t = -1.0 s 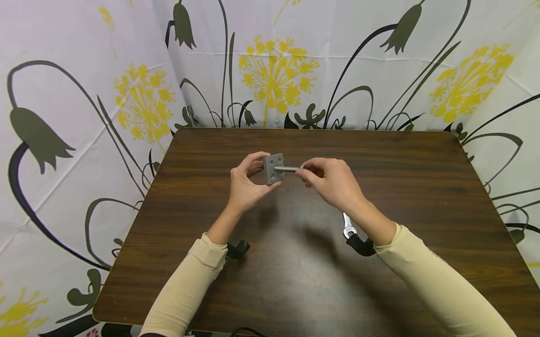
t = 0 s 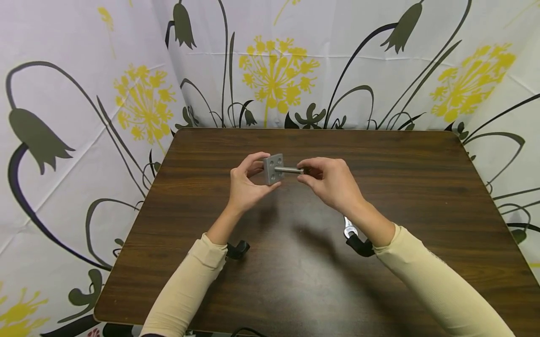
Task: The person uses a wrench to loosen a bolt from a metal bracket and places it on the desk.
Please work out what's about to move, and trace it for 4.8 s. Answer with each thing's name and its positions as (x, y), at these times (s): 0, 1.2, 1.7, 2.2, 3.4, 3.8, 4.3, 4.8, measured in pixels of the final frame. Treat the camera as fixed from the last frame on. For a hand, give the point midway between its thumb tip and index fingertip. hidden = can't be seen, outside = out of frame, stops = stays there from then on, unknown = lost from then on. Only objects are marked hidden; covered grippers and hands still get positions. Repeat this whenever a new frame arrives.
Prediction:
square gray metal bracket with holes: (273, 169) (273, 168) (274, 168) (273, 169) (278, 190) (279, 197) stops
silver hex bolt: (289, 170) (289, 169) (291, 170) (298, 166) (328, 183) (324, 193) (321, 200) (319, 204)
left hand: (264, 170) (264, 170) (264, 169) (263, 169) (266, 192) (269, 197) stops
right hand: (286, 173) (287, 170) (289, 174) (295, 172) (317, 192) (314, 200) (311, 206) (309, 211)

